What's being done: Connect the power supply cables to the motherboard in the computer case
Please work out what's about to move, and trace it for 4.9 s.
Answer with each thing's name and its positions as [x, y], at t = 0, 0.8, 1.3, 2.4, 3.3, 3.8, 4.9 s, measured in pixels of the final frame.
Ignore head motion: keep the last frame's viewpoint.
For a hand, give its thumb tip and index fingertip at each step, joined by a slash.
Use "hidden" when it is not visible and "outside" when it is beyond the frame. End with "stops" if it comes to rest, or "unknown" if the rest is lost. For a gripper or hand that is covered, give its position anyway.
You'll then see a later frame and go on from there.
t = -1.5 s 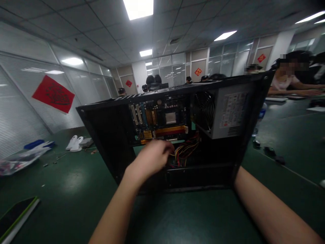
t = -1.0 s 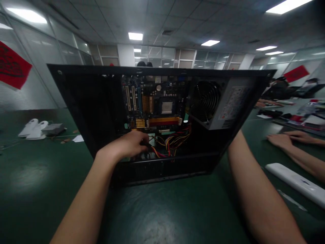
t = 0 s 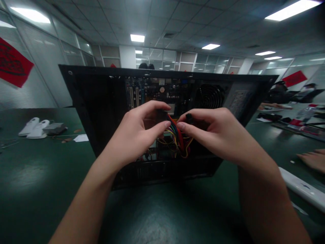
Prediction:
multicolored power cable bundle with black connector: [176, 132] [179, 144] [175, 136] [177, 139] [171, 140] [168, 139] [166, 141]
left hand: [171, 126]/[172, 112] [178, 141]/[186, 117] [171, 134]/[178, 117] [174, 146]/[177, 122] [160, 131]/[162, 121] [157, 128]/[162, 124] [164, 134]/[167, 132]
right hand: [183, 120]/[182, 129] [173, 134]/[169, 125] [173, 120]/[174, 118] [165, 125]/[175, 122] [165, 129]/[160, 126] [164, 129]/[163, 127] [172, 136]/[168, 132]

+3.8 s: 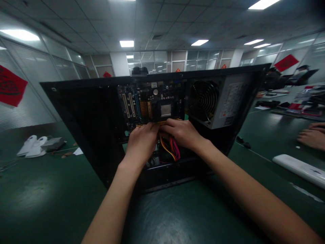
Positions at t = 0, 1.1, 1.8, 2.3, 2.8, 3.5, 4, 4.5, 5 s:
left hand: [155, 133]/[160, 127] [163, 138]/[166, 134] [162, 138]/[162, 135] [163, 139]/[162, 137] [163, 138]/[163, 137] [161, 138]/[157, 138] [160, 138]/[159, 139] [160, 136]/[159, 139] [161, 135]/[159, 139]
right hand: [163, 132]/[161, 130] [172, 138]/[168, 134] [171, 137]/[166, 130] [173, 139]/[168, 134] [173, 138]/[168, 134] [174, 138]/[170, 136] stops

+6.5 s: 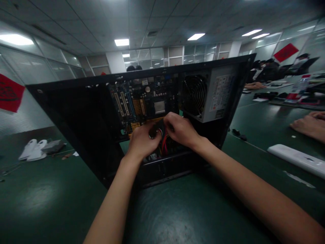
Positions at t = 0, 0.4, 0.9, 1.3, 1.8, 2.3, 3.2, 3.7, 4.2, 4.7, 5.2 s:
left hand: [158, 132]/[159, 128] [155, 131]/[158, 124] [156, 131]/[160, 121] [155, 130]/[157, 118] [162, 133]/[161, 119] [161, 135]/[159, 128] [160, 137]/[160, 135] [159, 138]/[162, 136] [161, 139]/[164, 137] [158, 139]/[158, 139] [161, 140]/[164, 137]
right hand: [169, 126]/[164, 125] [165, 123]/[161, 127] [162, 133]/[159, 129] [162, 127]/[164, 130] [163, 123]/[163, 129] [162, 125]/[165, 129] [161, 133]/[161, 134] [159, 137]/[160, 138] [163, 126]/[166, 132] stops

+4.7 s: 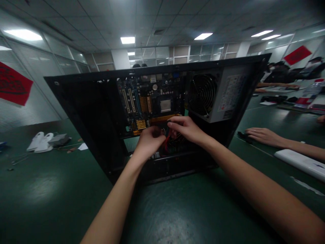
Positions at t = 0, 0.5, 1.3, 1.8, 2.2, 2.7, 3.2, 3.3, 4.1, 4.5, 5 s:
left hand: [164, 137]/[164, 137] [166, 138]/[169, 135] [169, 130]/[168, 131] [168, 132]/[168, 132] [164, 134]/[165, 137] [170, 133]/[172, 132] [170, 132]/[170, 131] [169, 132]/[168, 132] [169, 134]/[171, 133] [164, 134]/[167, 136] [164, 134]/[167, 135]

